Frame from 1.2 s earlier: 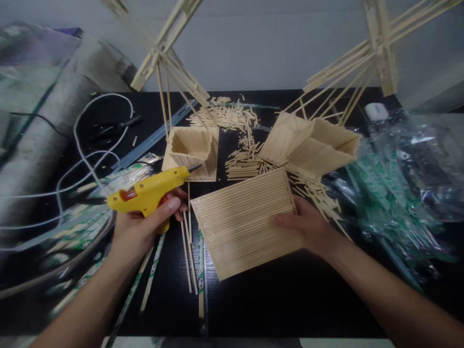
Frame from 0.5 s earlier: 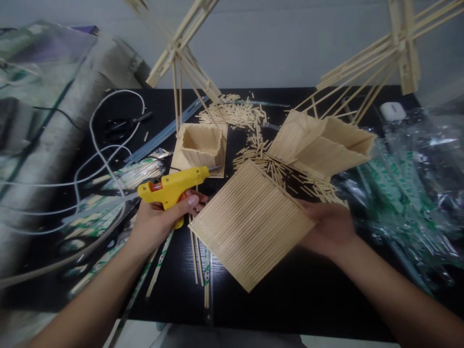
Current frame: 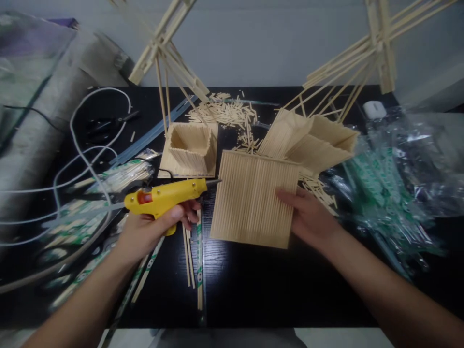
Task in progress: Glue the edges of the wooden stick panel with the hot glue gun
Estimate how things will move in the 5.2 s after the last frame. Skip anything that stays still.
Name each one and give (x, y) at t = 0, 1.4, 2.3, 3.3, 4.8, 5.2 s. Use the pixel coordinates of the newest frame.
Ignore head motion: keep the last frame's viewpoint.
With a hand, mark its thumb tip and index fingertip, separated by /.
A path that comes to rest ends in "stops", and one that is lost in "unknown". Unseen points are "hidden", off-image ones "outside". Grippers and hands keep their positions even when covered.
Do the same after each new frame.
yellow hot glue gun: (167, 196) (178, 208) (170, 197) (156, 190) (172, 203) (176, 213)
square wooden stick panel: (255, 199) (267, 199) (262, 210) (259, 219) (265, 204) (268, 195)
left hand: (185, 209)/(195, 207) (184, 212)/(182, 224) (176, 198)/(169, 218) (160, 192)/(161, 207) (181, 208)/(183, 221) (185, 219)/(182, 229)
right hand: (271, 188)/(270, 190) (276, 180)/(271, 176) (272, 187)/(268, 192) (270, 195)/(266, 202) (276, 186)/(275, 189) (280, 177)/(274, 176)

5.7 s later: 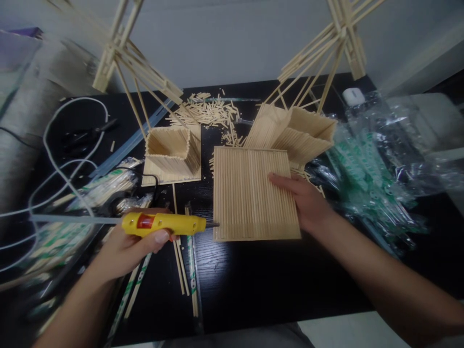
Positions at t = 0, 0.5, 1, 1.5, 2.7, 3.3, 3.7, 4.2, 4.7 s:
yellow hot glue gun: (164, 224) (159, 214) (150, 206) (140, 200) (144, 207) (152, 214) (157, 218) (159, 222) (155, 218)
square wooden stick panel: (255, 193) (252, 200) (248, 217) (246, 219) (248, 208) (252, 200) (255, 194) (257, 189) (256, 193)
left hand: (170, 229)/(174, 239) (168, 219)/(174, 231) (159, 210)/(168, 219) (147, 204)/(162, 211) (154, 209)/(156, 222) (156, 217)/(158, 231) (161, 223)/(162, 233) (164, 227)/(161, 234) (158, 224)/(169, 228)
right hand: (262, 177)/(260, 174) (260, 181)/(257, 181) (254, 192)/(254, 195) (254, 197)/(257, 201) (257, 185)/(257, 193) (261, 179)/(259, 183) (264, 176)/(262, 175) stops

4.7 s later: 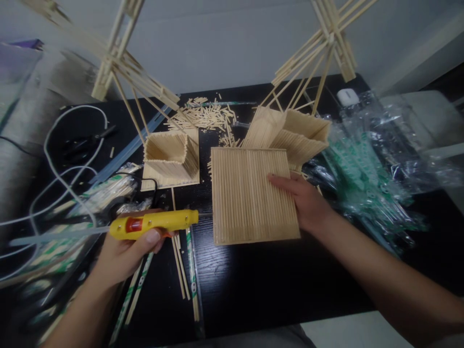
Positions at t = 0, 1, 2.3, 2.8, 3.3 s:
yellow hot glue gun: (154, 222) (152, 221) (141, 217) (158, 229) (167, 239)
square wooden stick panel: (254, 195) (248, 214) (248, 229) (251, 216) (253, 203)
left hand: (158, 229)/(168, 232) (158, 227)/(169, 231) (153, 223)/(163, 224) (166, 237)/(174, 242) (173, 250)/(169, 258)
right hand: (262, 176)/(260, 175) (257, 191)/(258, 194) (254, 200)/(255, 204) (256, 192)/(259, 193) (259, 182)/(256, 180)

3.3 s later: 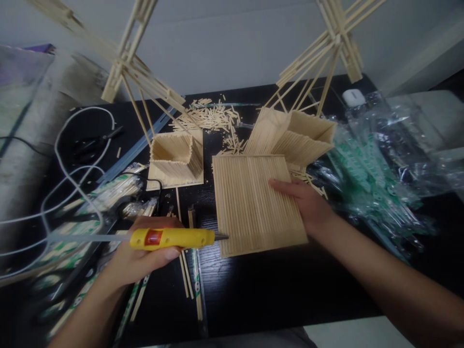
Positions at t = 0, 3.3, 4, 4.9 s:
yellow hot glue gun: (173, 238) hidden (158, 213) (176, 236)
square wooden stick panel: (257, 204) (251, 220) (253, 222) (258, 204)
right hand: (264, 182)/(260, 181) (255, 201)/(256, 205) (257, 197)/(257, 198) (263, 184)/(261, 182)

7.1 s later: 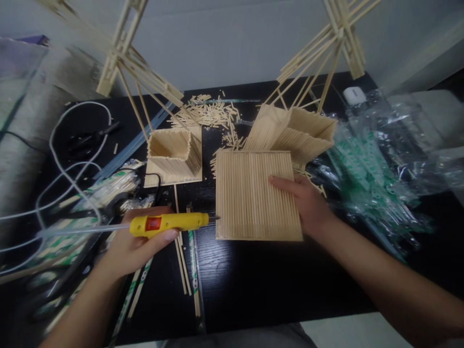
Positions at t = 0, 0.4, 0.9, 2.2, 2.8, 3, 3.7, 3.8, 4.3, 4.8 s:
yellow hot glue gun: (170, 223) (165, 218) (156, 212) (151, 209) (158, 216) (160, 218) (163, 224) (164, 225) (168, 231) (163, 221)
square wooden stick panel: (257, 195) (253, 204) (251, 211) (251, 211) (254, 204) (256, 200) (259, 195) (259, 195) (259, 197) (254, 210)
left hand: (180, 226)/(167, 239) (174, 222)/(165, 236) (166, 216)/(166, 221) (160, 212)/(158, 225) (167, 221)/(165, 228) (168, 222)/(167, 229) (173, 227)/(162, 241) (173, 228)/(162, 243) (171, 240)/(175, 247) (166, 229)/(175, 230)
right hand: (262, 177)/(266, 180) (258, 184)/(260, 189) (256, 192)/(259, 197) (257, 193)/(260, 195) (262, 184)/(263, 187) (263, 180)/(264, 185) (265, 175)/(268, 180) (266, 175)/(269, 179) (265, 176)/(264, 176) (260, 186)/(259, 188)

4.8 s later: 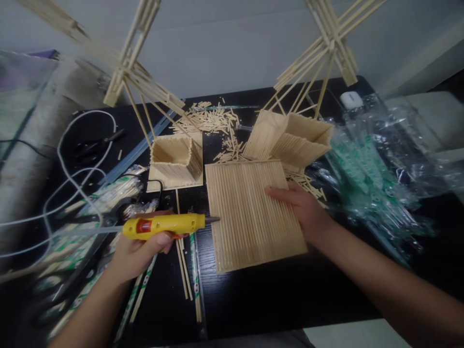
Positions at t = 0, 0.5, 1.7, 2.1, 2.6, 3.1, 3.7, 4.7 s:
yellow hot glue gun: (165, 225) (151, 214) (163, 224) (168, 231) (174, 238) (175, 237) (160, 225) (146, 212)
square wooden stick panel: (254, 214) (250, 232) (253, 227) (254, 221) (255, 211) (255, 210) (250, 229) (248, 239)
left hand: (167, 233)/(177, 234) (159, 219)/(172, 223) (172, 231)/(179, 230) (175, 242)/(184, 245) (181, 251)/(181, 254) (183, 249)/(184, 254) (170, 233)/(176, 237) (159, 215)/(168, 215)
right hand: (259, 190)/(259, 192) (255, 202)/(255, 204) (256, 203)/(261, 201) (257, 196)/(259, 196) (258, 188)/(255, 188) (260, 191)/(263, 191) (256, 203)/(260, 206) (254, 210)/(255, 213)

